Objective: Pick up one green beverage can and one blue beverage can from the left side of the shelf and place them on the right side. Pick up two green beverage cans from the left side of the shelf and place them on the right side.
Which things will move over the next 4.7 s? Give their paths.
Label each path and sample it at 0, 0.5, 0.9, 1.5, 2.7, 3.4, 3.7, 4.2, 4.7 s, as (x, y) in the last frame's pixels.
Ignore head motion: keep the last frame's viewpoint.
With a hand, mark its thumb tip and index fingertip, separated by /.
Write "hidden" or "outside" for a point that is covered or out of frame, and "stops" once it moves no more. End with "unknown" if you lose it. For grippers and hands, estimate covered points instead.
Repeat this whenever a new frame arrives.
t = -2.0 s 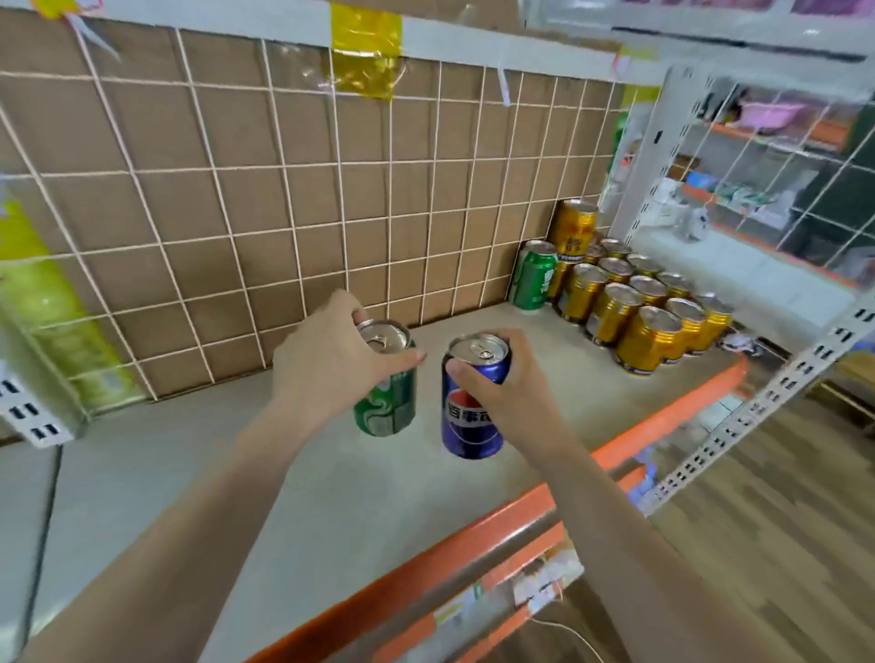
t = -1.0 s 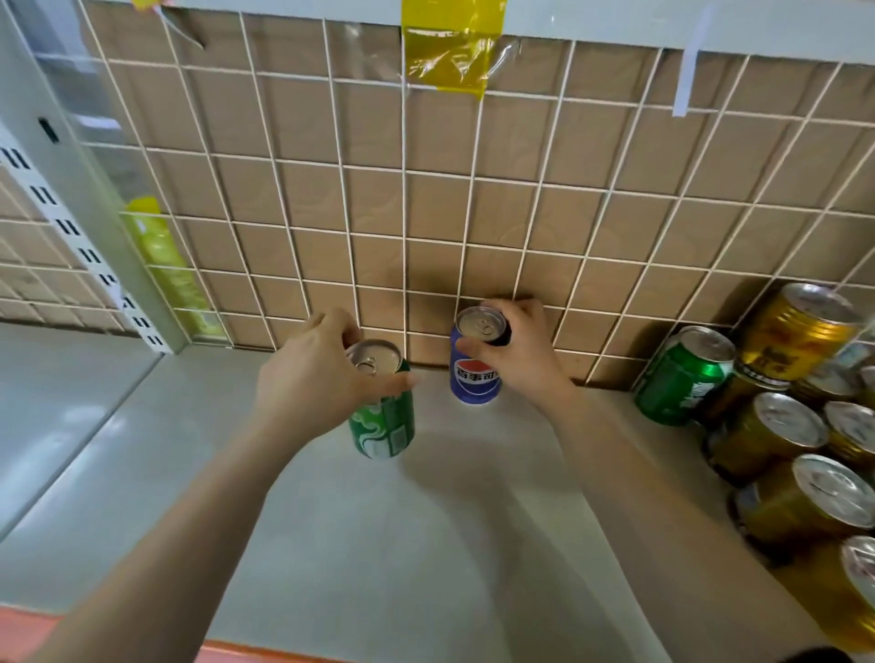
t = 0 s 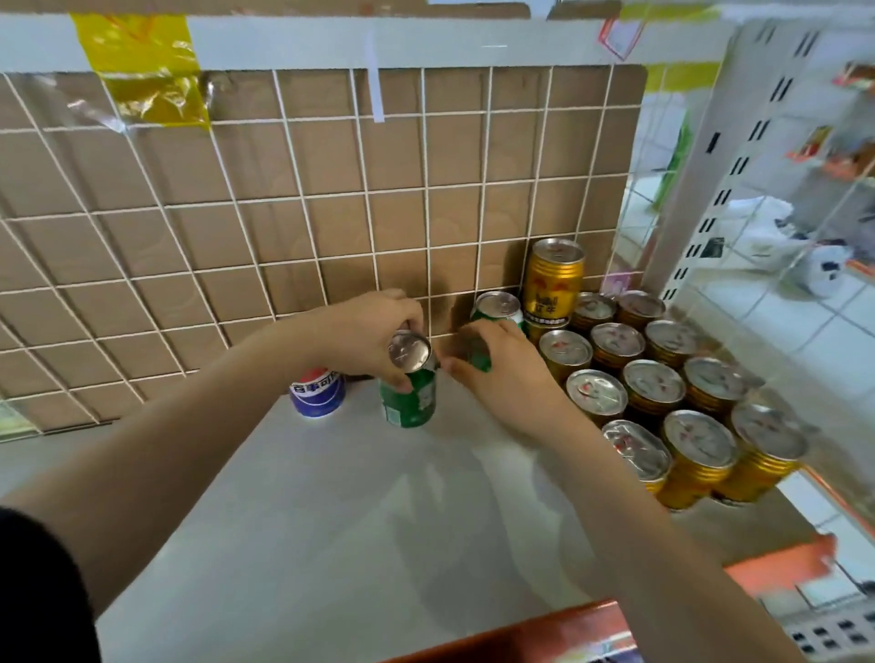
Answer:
green beverage can: (409, 383) (447, 350) (450, 354) (444, 340) stops
left hand: (415, 386)/(424, 337) (437, 341)/(464, 312) (456, 348)/(469, 300) (445, 362)/(432, 298) unknown
right hand: (443, 355)/(456, 324) (491, 356)/(504, 323) (485, 398)/(494, 367) (450, 456)/(448, 405) unknown

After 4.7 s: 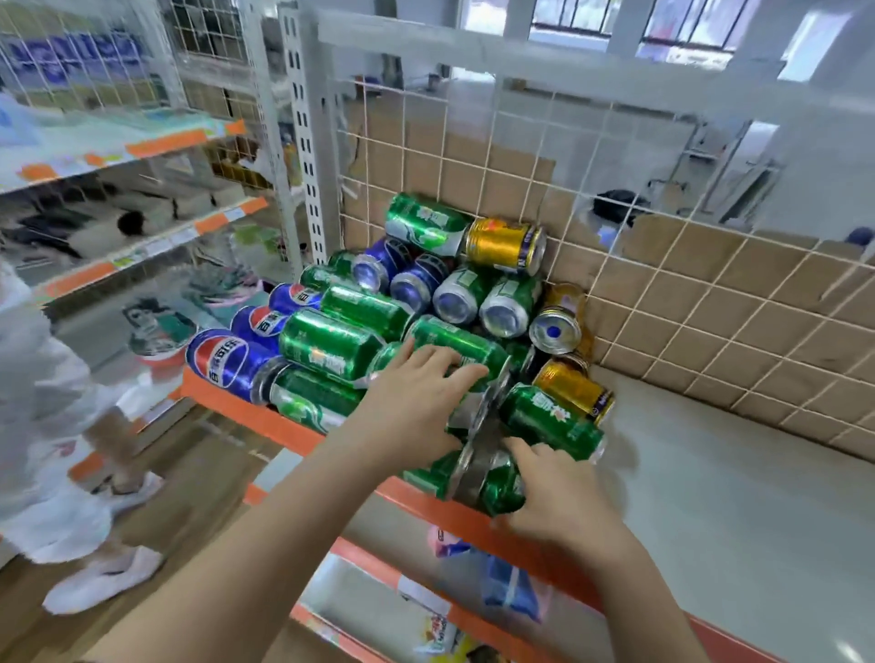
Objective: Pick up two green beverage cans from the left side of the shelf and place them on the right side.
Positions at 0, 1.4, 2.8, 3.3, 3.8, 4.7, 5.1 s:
green beverage can: (417, 383) outside outside outside outside outside outside
green beverage can: (498, 478) outside outside outside outside outside outside
left hand: (465, 431)/(491, 353) outside outside outside outside outside outside
right hand: (481, 514)/(500, 435) outside unknown

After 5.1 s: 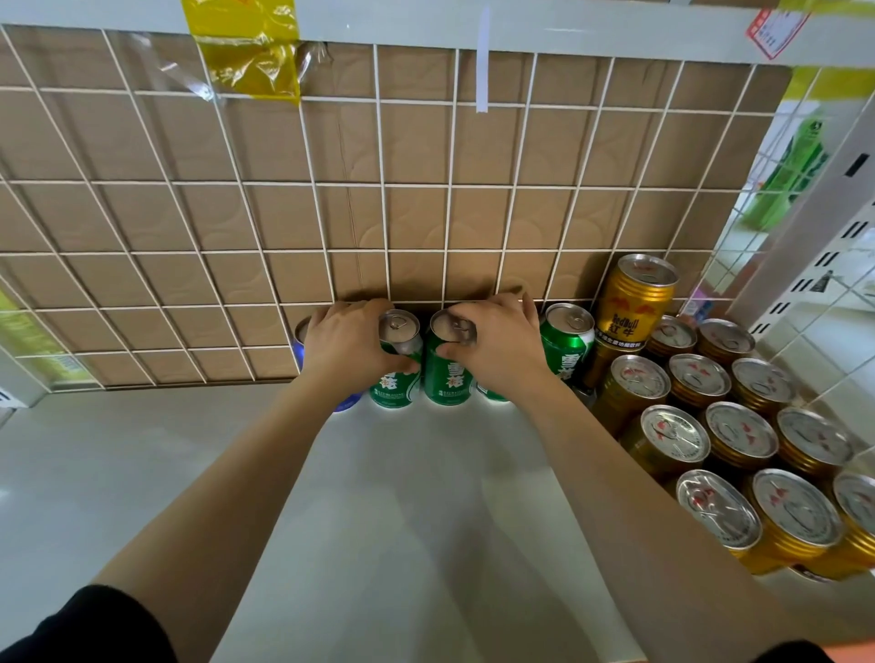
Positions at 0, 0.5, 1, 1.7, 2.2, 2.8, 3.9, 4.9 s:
left hand: (420, 358)/(394, 309) (395, 370)/(374, 295) (389, 468)/(332, 387) outside unknown
right hand: (437, 341)/(452, 327) (438, 376)/(453, 312) (419, 519)/(447, 441) outside unknown

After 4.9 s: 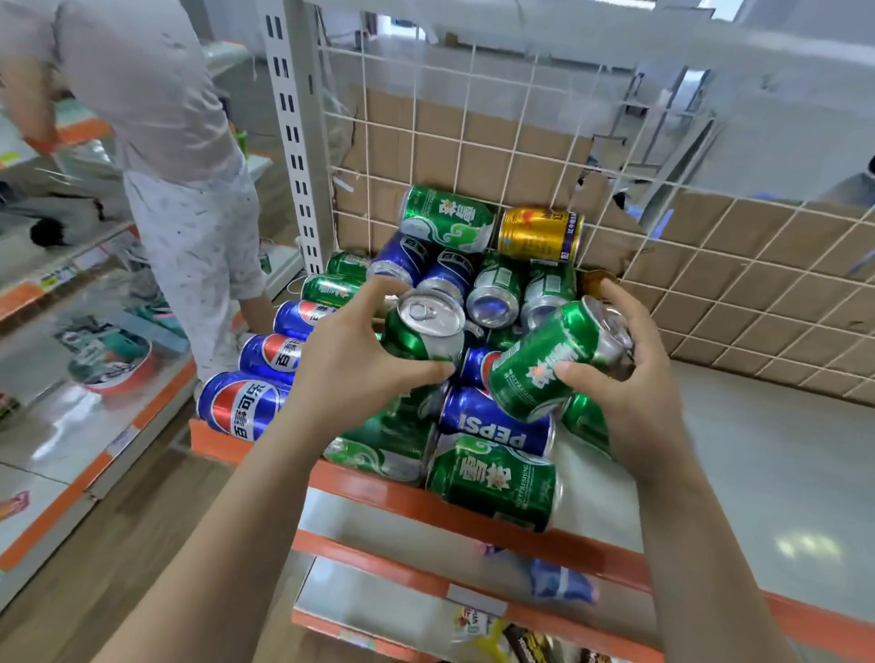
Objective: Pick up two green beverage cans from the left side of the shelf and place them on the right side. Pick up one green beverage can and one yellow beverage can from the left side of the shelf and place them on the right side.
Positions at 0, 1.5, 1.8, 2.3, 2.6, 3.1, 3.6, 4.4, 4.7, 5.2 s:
green beverage can: (422, 339) outside outside outside outside outside outside outside outside hidden
green beverage can: (558, 360) outside outside outside outside outside outside outside outside hidden
left hand: (454, 365)/(421, 294) outside outside outside outside outside outside outside outside outside
right hand: (554, 372)/(589, 282) outside outside outside outside outside outside outside outside outside

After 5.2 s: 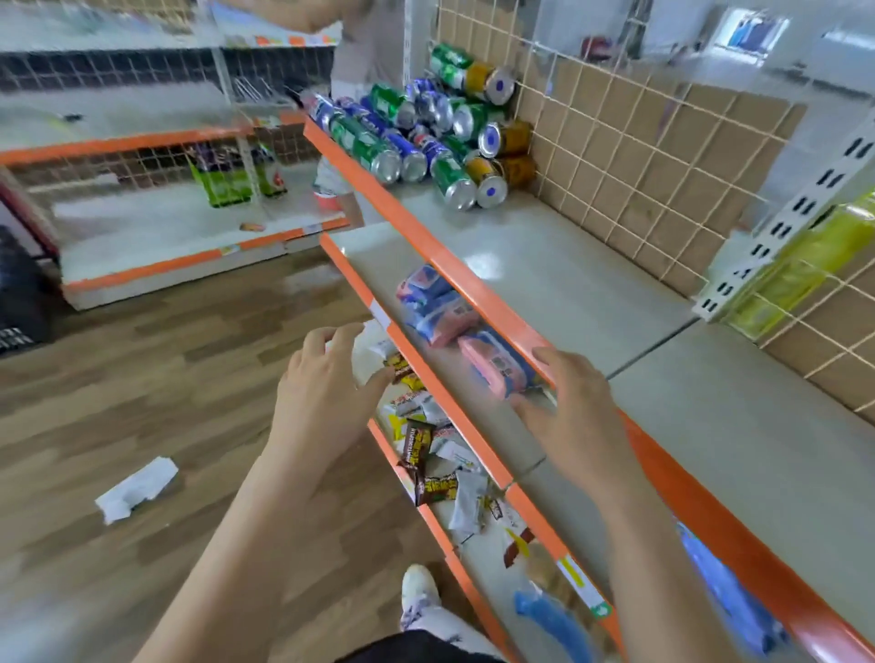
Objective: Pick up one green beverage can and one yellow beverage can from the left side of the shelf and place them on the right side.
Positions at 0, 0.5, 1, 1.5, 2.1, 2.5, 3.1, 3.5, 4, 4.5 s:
green beverage can: (453, 64) (453, 64) (453, 64) (453, 64) (453, 64) (455, 65) (469, 76) (466, 25) (461, 138) (457, 341)
golden yellow beverage can: (488, 82) (488, 82) (488, 82) (488, 82) (488, 82) (484, 82) (501, 97) (493, 71) (469, 180) (445, 425)
left hand: (389, 363)/(361, 319) (326, 211)/(304, 183) (329, 137)/(324, 117) (355, 96)/(359, 76) (409, 66)/(415, 47) (444, 63)/(454, 44) (458, 80)/(470, 56) (454, 33)/(464, 15) (460, 118)/(487, 112) (489, 330)/(495, 323)
right hand: (515, 402)/(527, 354) (428, 223)/(439, 193) (401, 171)/(417, 149) (395, 133)/(420, 118) (431, 89)/(452, 74) (462, 76)/(479, 58) (479, 93)/(500, 59) (455, 60)/(492, 39) (449, 140)/(480, 135) (460, 351)/(506, 402)

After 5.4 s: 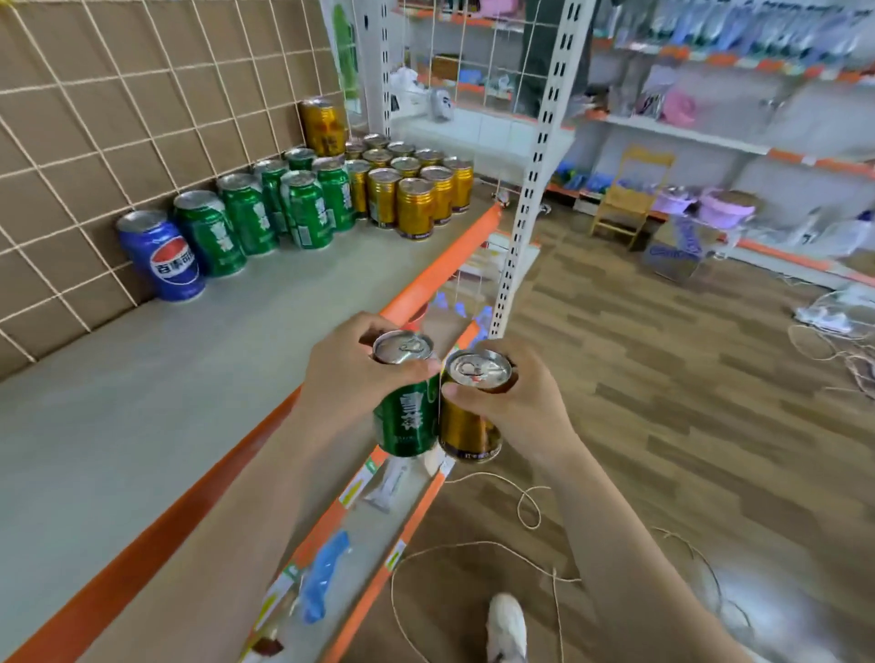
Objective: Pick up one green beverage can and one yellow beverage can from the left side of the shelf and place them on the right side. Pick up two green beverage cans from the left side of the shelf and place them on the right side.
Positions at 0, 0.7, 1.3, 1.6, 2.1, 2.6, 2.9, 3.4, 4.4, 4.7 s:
green beverage can: (406, 395) (401, 257) (300, 203) (275, 205) (277, 225) stops
golden yellow beverage can: (473, 406) (467, 253) (403, 153) (381, 123) (360, 111) (354, 120) (355, 119) (358, 117) (358, 117) hidden
left hand: (441, 366)/(409, 341) (419, 224)/(386, 214) (312, 174)/(282, 167) (284, 173)/(244, 167) (285, 203)/(245, 183) (283, 200)/(238, 183) (284, 199)/(241, 186) (297, 204)/(242, 179) (333, 418)/(244, 428) outside
right hand: (435, 392)/(467, 354) (447, 247)/(451, 220) (383, 138)/(386, 115) (362, 109)/(363, 93) (341, 95)/(345, 84) (337, 103)/(338, 86) (341, 108)/(342, 85) (358, 144)/(359, 113) (388, 345)/(348, 293) (343, 580)/(266, 522)

